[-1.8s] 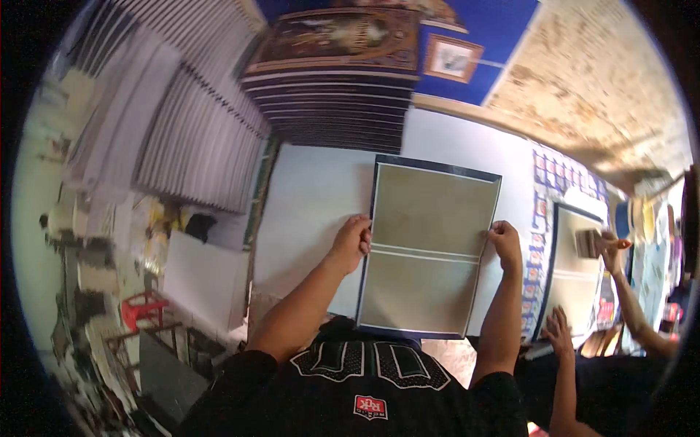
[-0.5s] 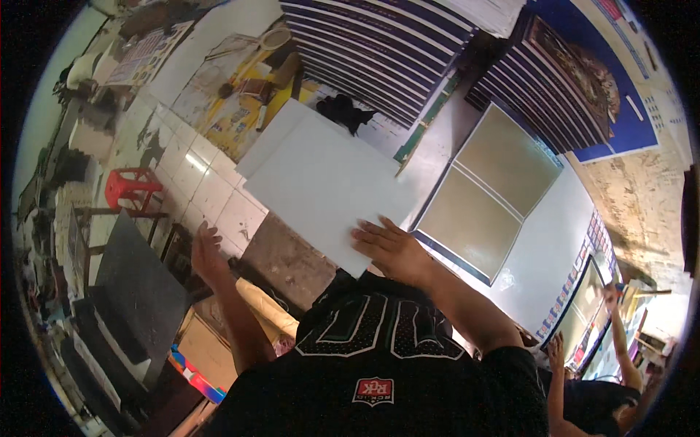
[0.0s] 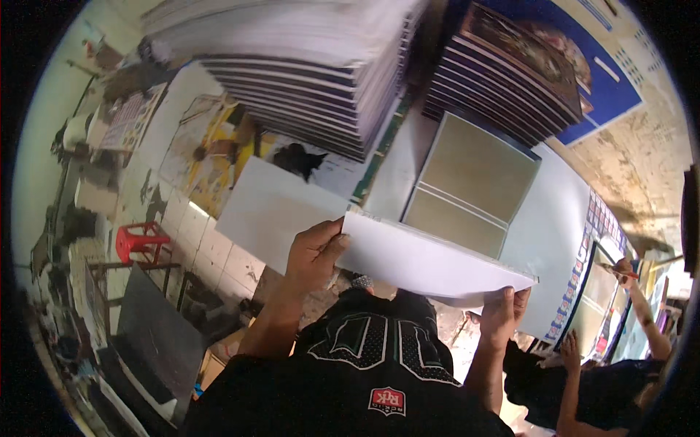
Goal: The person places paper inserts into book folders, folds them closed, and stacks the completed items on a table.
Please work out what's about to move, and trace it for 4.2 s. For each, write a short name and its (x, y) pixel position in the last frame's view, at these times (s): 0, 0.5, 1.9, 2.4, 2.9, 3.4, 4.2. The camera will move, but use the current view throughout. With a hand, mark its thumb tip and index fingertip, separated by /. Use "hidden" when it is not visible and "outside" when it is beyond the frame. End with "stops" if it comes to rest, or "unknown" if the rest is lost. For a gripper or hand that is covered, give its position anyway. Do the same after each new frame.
white paper block: (432, 260) (447, 262) (447, 250) (446, 251) (440, 248) (436, 242) (433, 237)
left hand: (348, 238)/(352, 217) (393, 231)/(387, 226) (394, 227)/(386, 221) (391, 222)/(384, 217) (381, 220)/(372, 210) (380, 208)/(373, 195) (384, 202)/(376, 191)
right hand: (508, 288)/(518, 268) (496, 273)/(499, 264) (496, 270)/(495, 269) (495, 265)/(494, 265) (495, 260)/(502, 261) (494, 254)/(499, 253) (494, 249)/(499, 244)

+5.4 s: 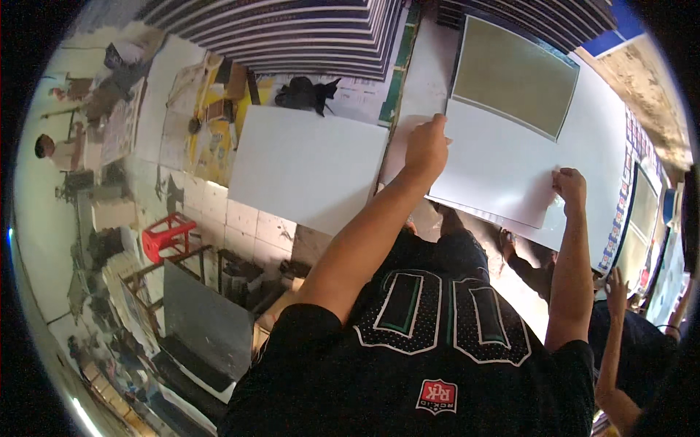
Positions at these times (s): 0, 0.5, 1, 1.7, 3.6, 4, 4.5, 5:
navy hardcover book case: (506, 111) (506, 111) (506, 111) (506, 111) (540, 124) (542, 122) (543, 125) (488, 162)
white paper block: (494, 166) (499, 169) (492, 170) (489, 173) (477, 171) (478, 173) (485, 165) hidden
left hand: (444, 134)/(442, 119) (442, 138)/(443, 124) (452, 152)/(443, 117) (492, 181)/(486, 150) (440, 201)/(451, 188) (435, 205)/(452, 192) (443, 203)/(461, 181) (453, 198)/(441, 169)
right hand: (556, 169)/(557, 168) (556, 169)/(557, 170) (543, 173)/(555, 159) (501, 179)/(504, 154) (593, 105)/(554, 115) (581, 99)/(544, 110) (570, 131)/(528, 112) (459, 192)/(467, 141)

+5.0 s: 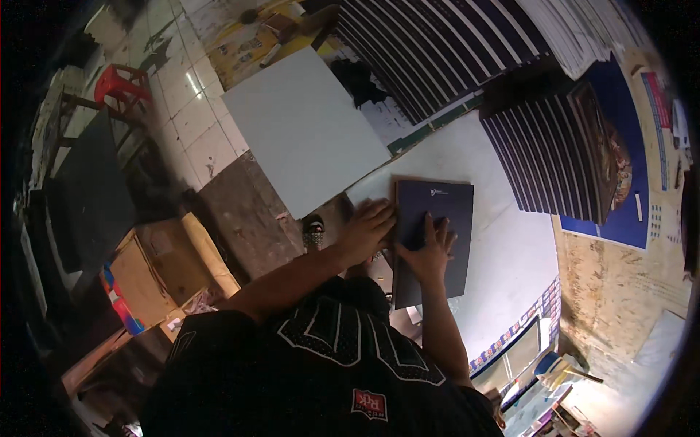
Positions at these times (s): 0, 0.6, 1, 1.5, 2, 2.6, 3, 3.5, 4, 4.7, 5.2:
navy hardcover book case: (434, 238) (431, 239) (430, 236) (433, 242) (483, 267) (480, 275) (495, 275) (491, 263) (488, 272) (501, 284) (508, 299)
black cloth: (359, 82) (359, 82) (359, 82) (359, 82) (359, 82) (359, 82) (349, 76) (492, 165) (576, 263) (325, 73) (360, 77)
left hand: (384, 244)/(394, 217) (387, 247)/(390, 222) (394, 284)/(381, 280) (397, 290)/(394, 276) (431, 231)/(428, 219) (436, 231)/(436, 221) (354, 93)/(343, 60) (493, 169)/(489, 151) (584, 266)/(563, 258) (347, 55)/(346, 50) (359, 93)/(353, 33)
right hand: (394, 243)/(429, 211) (393, 237)/(429, 215) (394, 232)/(424, 214) (390, 255)/(417, 224) (510, 297)/(526, 278) (487, 317)/(501, 300) (503, 317)/(514, 304) (493, 308)/(504, 296) (495, 292)/(513, 279) (512, 325)/(518, 316) (512, 338)/(520, 332)

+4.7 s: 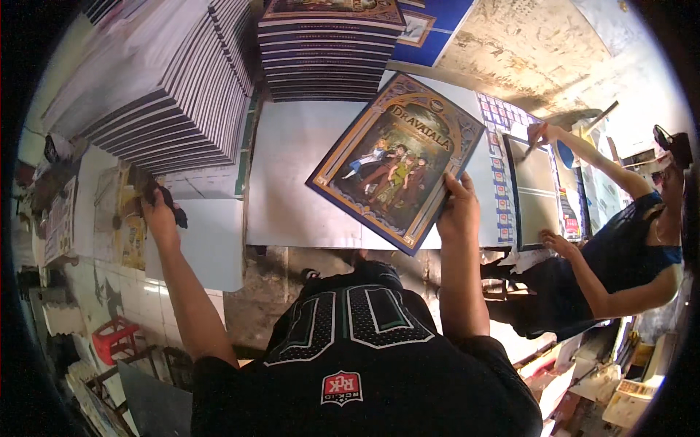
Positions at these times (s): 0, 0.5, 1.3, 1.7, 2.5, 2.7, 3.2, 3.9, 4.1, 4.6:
navy hardcover book case: (398, 162) (422, 162) (339, 9) (327, 3) stops
black cloth: (166, 205) (183, 182) stops
left hand: (159, 186)/(159, 183) (189, 192)/(154, 170) (308, 211)/(294, 196) (309, 212)/(297, 196) (312, 210)/(298, 191) (311, 209)/(298, 191) (311, 210)/(298, 192) (237, 36)/(243, 30) outside (213, 5)/(242, 2)
right hand: (450, 171)/(451, 159) (466, 178)/(470, 165) outside (335, 14)/(319, 2) (438, 158)/(433, 151) (481, 189)/(482, 185) (480, 189)/(475, 186) (513, 19)/outside (431, 0)/outside outside

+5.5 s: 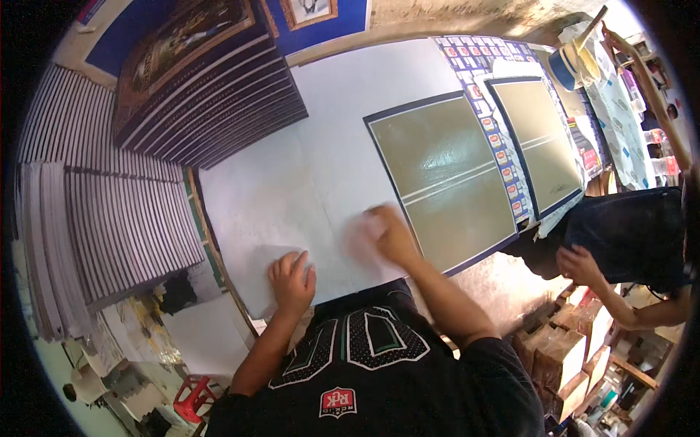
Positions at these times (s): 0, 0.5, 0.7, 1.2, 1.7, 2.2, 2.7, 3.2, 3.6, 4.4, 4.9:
navy hardcover book case: (446, 184) (445, 183) (417, 184) (293, 202) (297, 198) stops
white paper block: (210, 336) (210, 336) (210, 336) (210, 336) (210, 336) (210, 336) (202, 394) (198, 361) (273, 265) (273, 224) (269, 216)
left hand: (310, 263)/(301, 245) (380, 160)/(382, 165) (341, 165)/(341, 172) (204, 186)/(212, 184) (265, 261)/(246, 255) (243, 376)/(229, 367) (250, 402)/(241, 398) (221, 327)/(219, 316) (262, 266)/(262, 259) (268, 266)/(265, 267) (268, 264)/(262, 261)
right hand: (364, 225)/(366, 207) (481, 130)/(487, 135) (462, 133)/(465, 130) (343, 133)/(349, 126) (413, 187)/(418, 169) (272, 314)/(250, 303) (283, 345)/(254, 352) (332, 268)/(334, 237) (384, 219)/(387, 205) (383, 210)/(383, 208) (385, 211)/(384, 206)

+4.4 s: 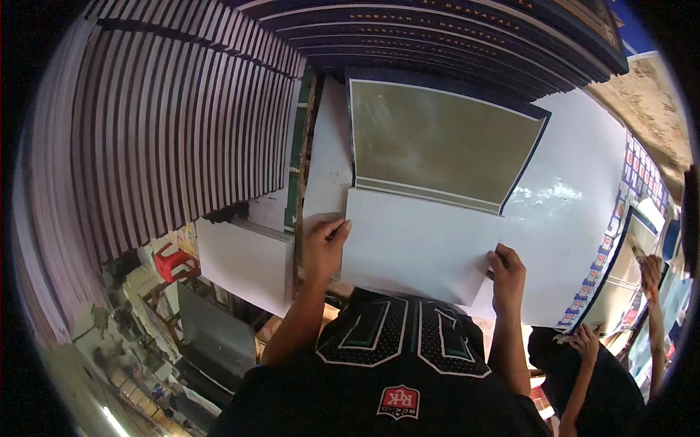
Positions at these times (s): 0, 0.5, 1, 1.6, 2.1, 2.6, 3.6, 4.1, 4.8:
white paper block: (421, 245) (419, 242) (422, 243) (419, 243) (418, 246) (418, 247) (414, 240) (410, 228) (418, 227)
left hand: (349, 224)/(343, 220) (352, 224)/(346, 215) (354, 228)/(347, 217) (353, 228)/(347, 218) (350, 228)/(343, 218) (350, 227)/(341, 217) (341, 220)/(322, 199) (335, 205)/(321, 186) (354, 206)/(337, 183)
right hand: (492, 251)/(492, 245) (493, 253)/(492, 243) (494, 254)/(491, 245) (492, 254)/(492, 247) (490, 253)/(492, 245) (490, 253)/(491, 246) (487, 244)/(491, 239) (487, 237)/(487, 230) (499, 222)/(505, 213)

